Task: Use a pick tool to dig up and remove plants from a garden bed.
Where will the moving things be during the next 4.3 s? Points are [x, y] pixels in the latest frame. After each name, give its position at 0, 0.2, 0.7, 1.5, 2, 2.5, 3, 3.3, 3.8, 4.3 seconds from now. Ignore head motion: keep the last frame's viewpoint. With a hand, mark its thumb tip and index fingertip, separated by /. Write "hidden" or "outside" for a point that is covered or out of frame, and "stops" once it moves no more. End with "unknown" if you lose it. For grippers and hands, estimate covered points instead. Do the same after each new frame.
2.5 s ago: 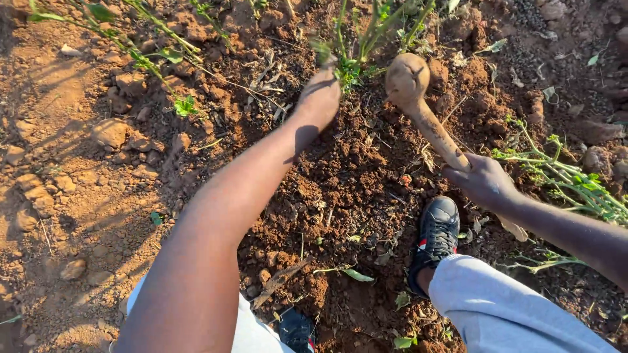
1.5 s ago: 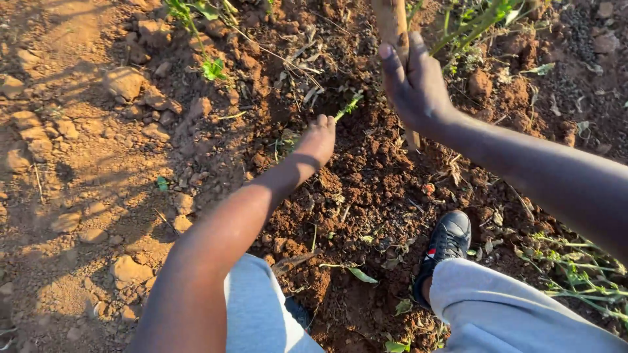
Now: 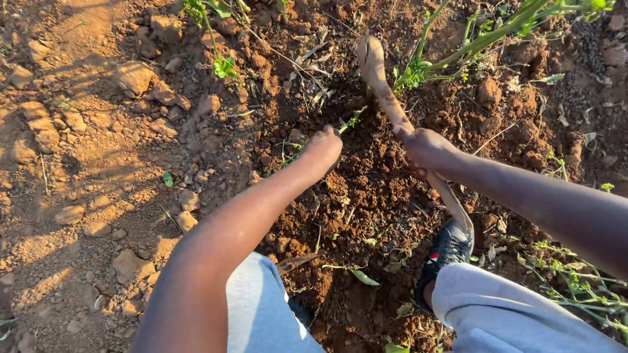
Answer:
wooden-handled pick: [404, 127] [405, 86] [391, 130] [392, 133] [398, 97] [393, 139] [412, 151] [435, 156] [456, 160] [461, 161]
short green plant stem with roots: [349, 123] [351, 124] [349, 127] [350, 130] [345, 122] [343, 134] [348, 142] [356, 132] [393, 118] [405, 132]
left hand: [326, 150]/[326, 140] [324, 152]/[328, 138] [324, 151]/[327, 137] [323, 156]/[325, 143] [319, 164]/[324, 142] [320, 160]/[320, 150] [327, 158]/[321, 159] [328, 141]/[324, 150] [352, 144]/[348, 151] [370, 148]/[364, 154]
right hand: [396, 131]/[410, 155] [403, 105]/[407, 123] [396, 155]/[390, 145] [383, 137]/[395, 156] [397, 113]/[410, 129] [389, 140]/[395, 162] [413, 162]/[428, 177] [440, 173]/[458, 175] [458, 174]/[472, 182] [461, 176]/[475, 186]

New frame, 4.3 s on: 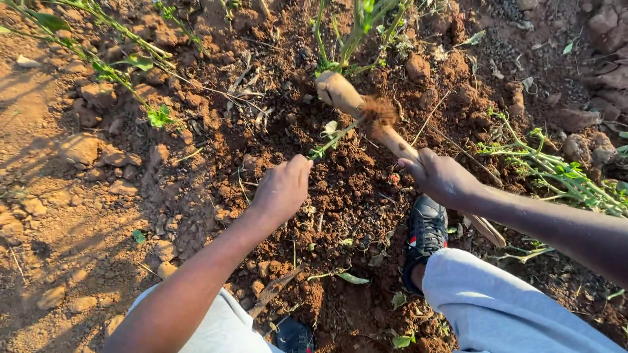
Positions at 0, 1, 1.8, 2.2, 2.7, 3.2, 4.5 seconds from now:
wooden-handled pick: [400, 148] [400, 151] [402, 150] [403, 149] [404, 153] [408, 152] [455, 166]
short green plant stem with roots: [336, 137] [329, 132] [328, 139] [327, 141] [329, 133] [331, 142] [367, 148]
left hand: [306, 162]/[305, 168] [301, 167]/[299, 172] [296, 167]/[290, 175] [296, 173]/[293, 180] [297, 172]/[292, 181] [300, 174]/[294, 180] [335, 177]/[328, 184]
right hand: [403, 163]/[422, 168] [403, 166]/[423, 168] [406, 168]/[426, 164] [407, 167]/[428, 165] [408, 171]/[425, 166] [413, 170]/[434, 169] [465, 196]/[486, 197]

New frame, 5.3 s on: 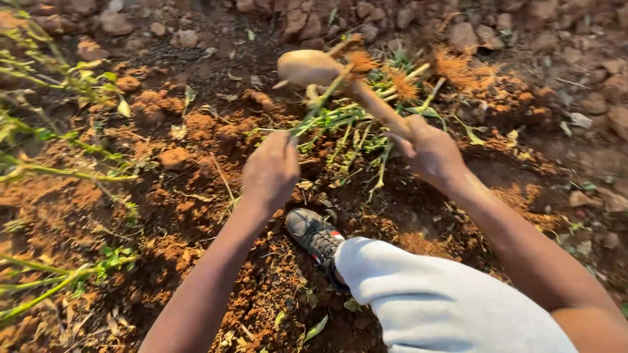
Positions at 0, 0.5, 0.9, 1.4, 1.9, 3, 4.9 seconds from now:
wooden-handled pick: [378, 108] [418, 76] [433, 80] [442, 93] [444, 86] [265, 118] [179, 242]
short green plant stem with roots: [320, 103] [368, 53] [374, 47] [370, 48] [361, 53] hidden hidden
long branching green plant with roots: [59, 284] [59, 284] [59, 284] [59, 284] [59, 284] [59, 284] outside
left hand: [291, 142]/[289, 146] [341, 81]/[336, 81] [348, 74]/[345, 71] [343, 80]/[340, 67] [333, 89]/[337, 70] [214, 153]/[200, 143] [120, 296]/[107, 304]
right hand: [395, 138]/[404, 130] [427, 109]/[445, 109] [442, 111]/[461, 112] [441, 117]/[462, 124] [442, 112]/[462, 116] [293, 137]/[305, 122] [191, 260]/[212, 246]

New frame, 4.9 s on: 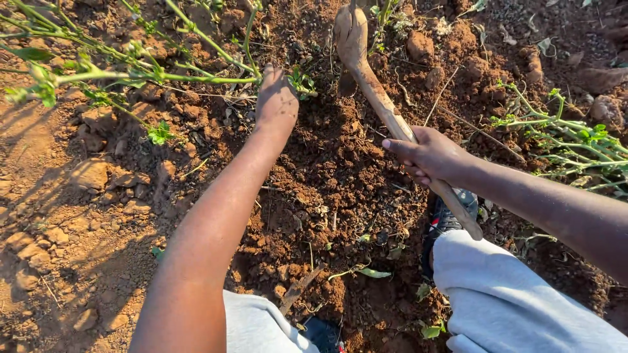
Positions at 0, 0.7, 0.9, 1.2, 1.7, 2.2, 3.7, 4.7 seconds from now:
wooden-handled pick: [394, 121] [352, 52] [350, 76] [376, 108] [343, 66] [370, 93] [337, 96] [345, 109]
long branching green plant with roots: [216, 76] [234, 109] [232, 117] [231, 126] [226, 137] [221, 145] [221, 152] [221, 164]
left hand: [281, 96]/[269, 91] [288, 112]/[285, 108] [281, 120]/[279, 111] [284, 128]/[283, 119] [279, 135]/[278, 122] [277, 133]/[273, 124] [275, 139]/[274, 134] [278, 144]/[277, 138]
right hand: [384, 144]/[408, 154] [350, 68]/[370, 83] [358, 90]/[373, 98] [374, 114]/[396, 131] [346, 82]/[359, 88] [374, 111]/[389, 130] [342, 102]/[357, 108] [354, 114]/[366, 118]

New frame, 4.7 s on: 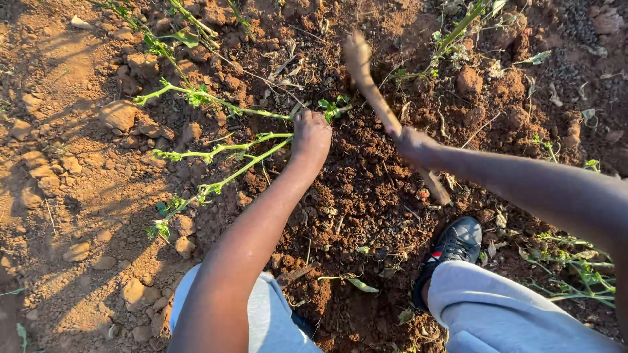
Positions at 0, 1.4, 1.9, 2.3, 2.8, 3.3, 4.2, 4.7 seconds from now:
wooden-handled pick: [389, 120] [398, 137] [379, 135] [386, 133] [384, 137] [377, 131] [410, 118] [364, 137]
long branching green plant with roots: [260, 139] [270, 151] [270, 149] [269, 156] [269, 160] [267, 154] [268, 163] [271, 166]
left hand: [313, 135]/[313, 129] [318, 129]/[321, 140] [318, 129]/[323, 138] [317, 139]/[321, 139] [329, 140]/[325, 139] [323, 142]/[321, 142] [321, 145]/[319, 145] [323, 147]/[322, 143]
right hand: [397, 126]/[405, 134] [397, 142]/[388, 153] [385, 141]/[390, 150] [381, 143]/[379, 162] [372, 141]/[377, 153] [371, 145]/[383, 151] [404, 127]/[402, 137] [359, 134]/[365, 151]

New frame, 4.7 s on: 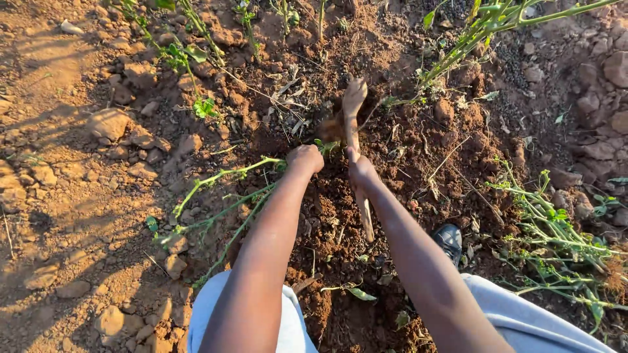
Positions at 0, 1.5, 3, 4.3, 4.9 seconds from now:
wooden-handled pick: [353, 152] [373, 163] [435, 164] [465, 179] [457, 187]
long branching green plant with roots: [263, 181] [261, 173] [251, 157] [309, 161] [310, 160]
left hand: [315, 162]/[312, 160] [315, 152]/[311, 161] [321, 130]/[310, 132] [361, 164]/[354, 163] [360, 169]/[357, 164]
right hand: [350, 149]/[354, 165] [368, 164]/[373, 186] [439, 183]/[452, 172] [466, 196]/[479, 180] [456, 203]/[469, 186]

